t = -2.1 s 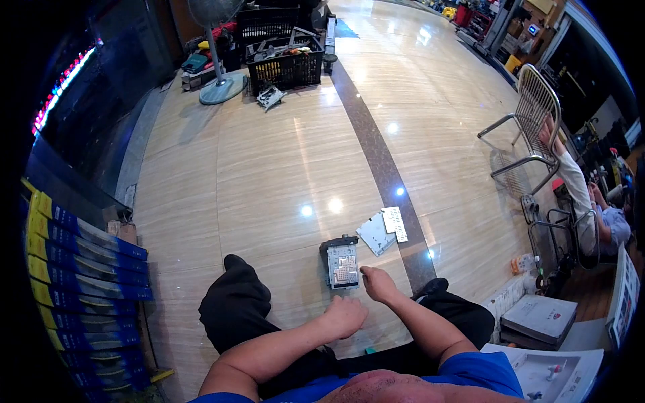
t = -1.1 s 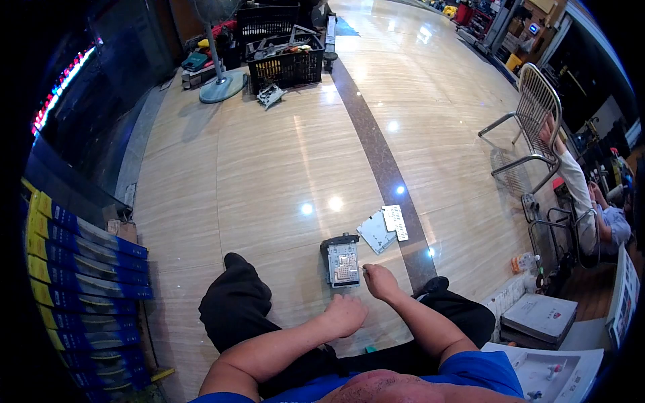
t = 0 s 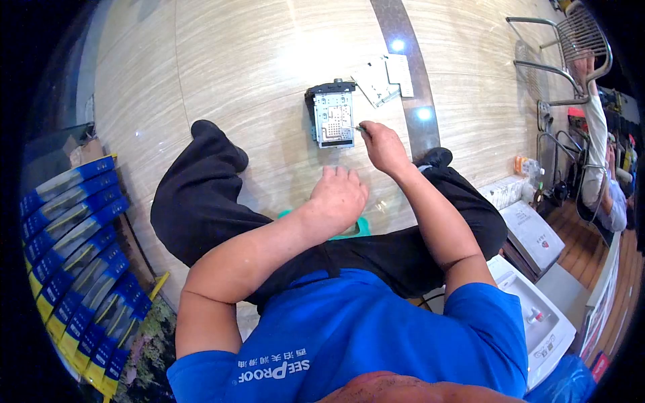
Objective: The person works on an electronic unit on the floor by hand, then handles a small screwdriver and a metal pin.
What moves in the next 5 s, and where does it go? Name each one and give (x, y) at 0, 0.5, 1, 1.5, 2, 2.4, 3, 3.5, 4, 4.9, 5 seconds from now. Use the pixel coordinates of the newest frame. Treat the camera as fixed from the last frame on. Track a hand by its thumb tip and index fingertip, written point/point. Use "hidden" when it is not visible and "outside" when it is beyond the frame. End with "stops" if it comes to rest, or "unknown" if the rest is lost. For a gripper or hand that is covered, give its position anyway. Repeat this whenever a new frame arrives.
right hand: (365, 133)/(364, 125) (361, 136)/(369, 137) (366, 139)/(358, 131) (362, 139)/(362, 134) (361, 141)/(358, 131) (364, 140)/(363, 132) (363, 139)/(360, 131) (364, 140)/(360, 133) (359, 143)/(358, 133) (357, 146)/(358, 139) (357, 147)/(358, 140)

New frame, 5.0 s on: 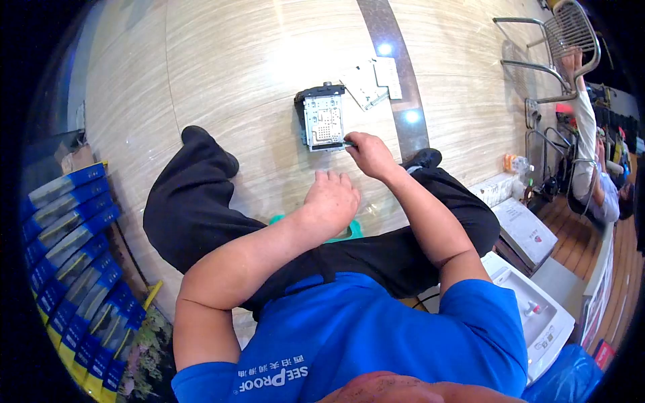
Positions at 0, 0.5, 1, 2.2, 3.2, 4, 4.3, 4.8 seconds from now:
small green-handled screwdriver: (350, 143) (368, 154) hidden (369, 102) hidden (350, 123) (347, 126) (342, 142)
left hand: (343, 203)/(344, 193) (346, 203)/(346, 195) (342, 204)/(341, 195) (342, 191)/(342, 179) (340, 124)/(346, 105) (343, 111)/(343, 121) (341, 123)/(337, 136) (333, 139)/(329, 149)
right hand: (347, 149)/(349, 142) (362, 141)/(366, 146) (382, 123)/(386, 122) (370, 98)/(373, 98) (332, 99)/(332, 96) (349, 129)/(350, 122) (346, 135)/(348, 128) (340, 152)/(343, 141)

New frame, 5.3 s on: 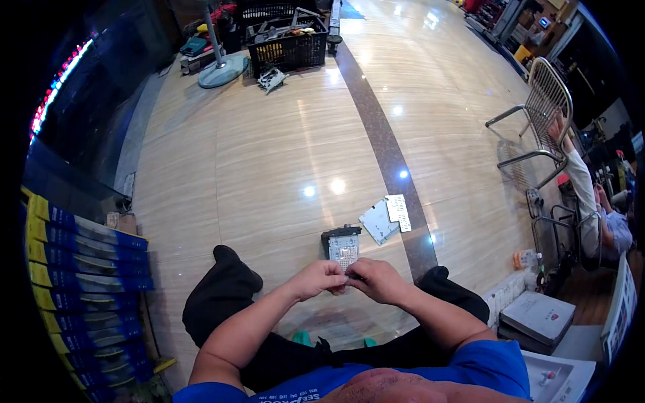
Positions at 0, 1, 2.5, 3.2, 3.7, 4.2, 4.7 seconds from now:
small green-handled screwdriver: (352, 274) (354, 265) (365, 260) (365, 259) stops
left hand: (344, 279)/(344, 282) (335, 258)/(339, 257) (329, 244)/(333, 250) stops
right hand: (349, 283)/(351, 275) (352, 279)/(351, 265) (363, 265)/(363, 261) (365, 263)/(361, 257) stops

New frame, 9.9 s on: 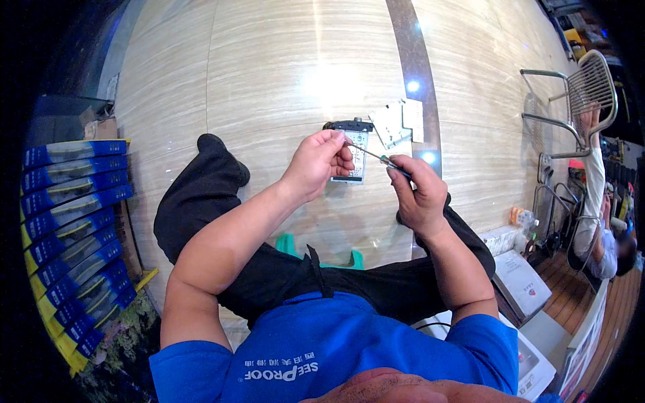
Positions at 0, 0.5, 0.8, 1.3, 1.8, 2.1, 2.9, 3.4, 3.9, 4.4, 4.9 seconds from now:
right hand: (391, 171)/(393, 160) (393, 172)/(393, 162) (392, 171)/(393, 162) (392, 172)/(393, 162) (392, 171)/(396, 159) (392, 172)/(396, 160) (394, 172)/(395, 162) (408, 162)/(404, 151) (400, 165)/(397, 157) stops

